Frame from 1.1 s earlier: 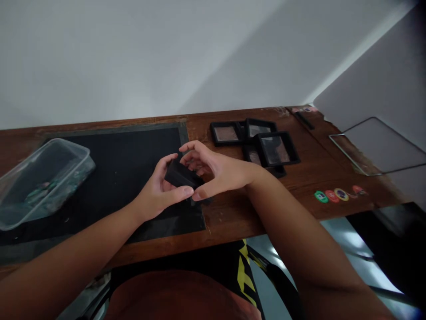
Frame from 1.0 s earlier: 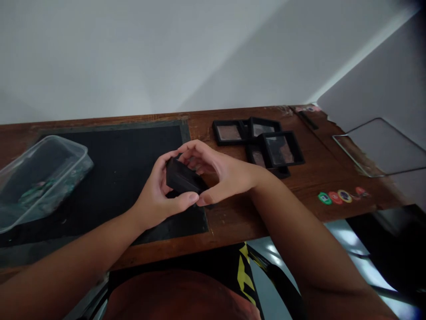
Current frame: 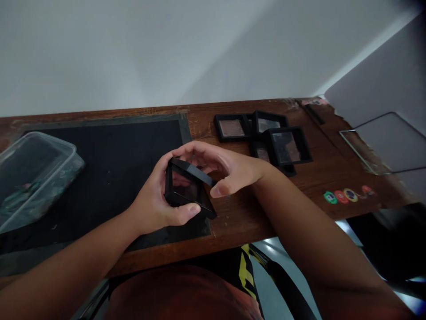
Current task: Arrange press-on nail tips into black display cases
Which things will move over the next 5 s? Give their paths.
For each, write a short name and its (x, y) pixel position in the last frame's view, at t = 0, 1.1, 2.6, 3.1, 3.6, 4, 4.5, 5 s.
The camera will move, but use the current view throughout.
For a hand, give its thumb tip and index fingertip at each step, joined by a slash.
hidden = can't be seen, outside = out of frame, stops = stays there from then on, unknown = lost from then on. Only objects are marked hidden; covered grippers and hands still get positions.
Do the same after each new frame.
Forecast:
black hinged display case: (190, 188) (191, 185) (195, 166) (189, 165) stops
pink jeweled nail tip: hidden hidden hidden hidden outside (102, 142) (159, 165) (164, 176)
left hand: (199, 207)/(187, 155) (182, 228)/(180, 160) (61, 197)/(55, 188) (60, 189)/(56, 184) outside (100, 151)/(106, 149) (169, 171)/(169, 169) (174, 178)/(174, 173)
right hand: (208, 199)/(176, 158) (200, 169)/(188, 163) (188, 151)/(192, 138) (189, 149)/(193, 133) (198, 138)/(204, 116) (194, 146)/(204, 111) (169, 179)/(157, 160) (171, 180)/(165, 175)

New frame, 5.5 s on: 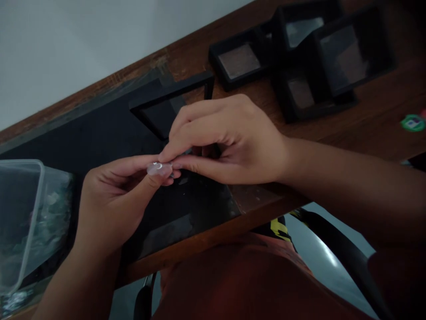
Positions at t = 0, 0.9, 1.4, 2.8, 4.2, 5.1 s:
pink jeweled nail tip: (158, 168) (138, 158) (119, 151) (133, 162) hidden hidden
glossy grey-blue nail tip: hidden (156, 170) (143, 170) (159, 172) (165, 172) (170, 188)
clear rhinestone nail tip: hidden hidden hidden hidden (144, 162) (157, 169)
left hand: (169, 165)/(168, 157) (165, 156)/(162, 149) (145, 146)/(150, 143) (155, 153)/(161, 149) (165, 164)/(170, 152) (176, 168)/(178, 188)
right hand: (171, 160)/(164, 166) (187, 142)/(173, 146) (187, 140)/(169, 143) (192, 143)/(174, 147) (187, 159)/(177, 155) (174, 166)/(158, 166)

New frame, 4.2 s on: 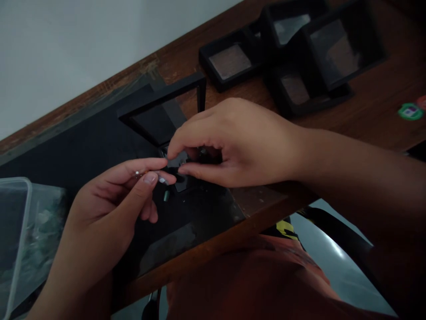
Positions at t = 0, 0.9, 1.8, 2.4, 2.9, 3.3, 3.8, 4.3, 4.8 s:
glossy grey-blue nail tip: (162, 180) (169, 198) hidden hidden (201, 176) stops
clear rhinestone nail tip: (138, 173) (152, 179) (159, 182) (165, 184) (183, 149) (188, 150) (194, 151) (199, 152) (195, 152)
left hand: (161, 173)/(165, 160) (172, 177)/(177, 197) (179, 184)/(180, 211) (185, 191)/(187, 203) (165, 178)/(163, 161) (165, 176)/(159, 157) (175, 184)/(177, 160) (185, 187)/(187, 164) (181, 182)/(179, 150)
right hand: (184, 166)/(173, 162) (170, 176)/(154, 176) (162, 177)/(156, 177) (172, 183)/(174, 179) (186, 150)/(194, 157) (198, 158)/(208, 167) (198, 151)/(205, 154) (196, 145)/(203, 156) (193, 144)/(197, 148)

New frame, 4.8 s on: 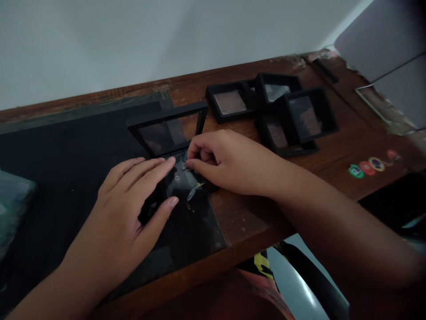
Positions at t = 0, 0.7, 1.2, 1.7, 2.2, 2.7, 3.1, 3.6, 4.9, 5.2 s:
pink jeweled nail tip: (177, 177) (177, 177) (177, 177) (177, 179) (178, 181) (178, 184) (179, 182) hidden (180, 185) (180, 188)
left hand: (171, 197)/(175, 165) (170, 200)/(173, 176) (168, 199)/(180, 184) (167, 196)/(174, 181) (167, 179)/(172, 181) (168, 174)/(170, 180) (169, 178)/(173, 181) (175, 180)/(173, 179) (164, 187)/(158, 194) (167, 185)/(176, 184)
right hand: (189, 163)/(192, 167) (191, 178)/(194, 181) (194, 168)/(188, 170) (192, 173)/(185, 170) (189, 177)/(183, 178) (188, 178)/(181, 184) (189, 177)/(181, 179) (190, 176)/(185, 183) (193, 177)/(188, 186) (191, 181)/(181, 190)

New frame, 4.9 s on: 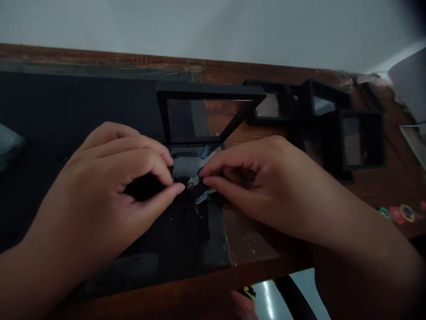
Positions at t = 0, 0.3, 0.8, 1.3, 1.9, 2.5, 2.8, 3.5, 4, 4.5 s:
pink jeweled nail tip: (193, 182) (192, 185) hidden hidden hidden hidden hidden (187, 188) (180, 196) (179, 196)
left hand: (175, 180)/(166, 187) (178, 179)/(188, 179) (192, 181)/(193, 183) (198, 186)/(183, 185) (208, 204)/(180, 195) (201, 190)/(181, 194) (206, 190)/(184, 195) (194, 190)/(191, 189) (188, 190)/(186, 193) (185, 189)/(185, 197)
right hand: (210, 177)/(201, 185) (206, 181)/(192, 188) (202, 181)/(193, 194) (203, 180)/(188, 190) (191, 195)/(189, 200) (188, 191)/(189, 200) (189, 192)/(188, 198) (187, 190)/(192, 192) (203, 182)/(193, 195) (208, 186)/(185, 202)

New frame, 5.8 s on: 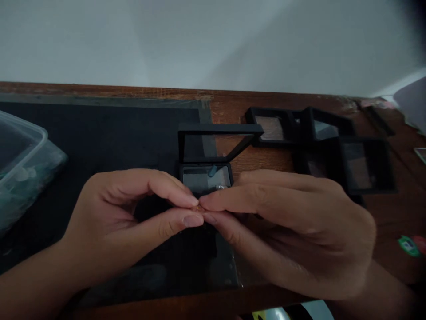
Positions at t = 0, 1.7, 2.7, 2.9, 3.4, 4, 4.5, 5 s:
pink jeweled nail tip: (198, 209) (192, 219) (195, 218) (195, 219) (192, 216) (191, 215) (193, 210) (192, 207)
right hand: (206, 212)/(199, 216) (217, 217)/(207, 223) (200, 220)/(199, 219) (201, 220)/(198, 218) (206, 223)/(197, 225) (191, 227)/(195, 215) (192, 220)/(194, 209) (194, 216)/(191, 206)

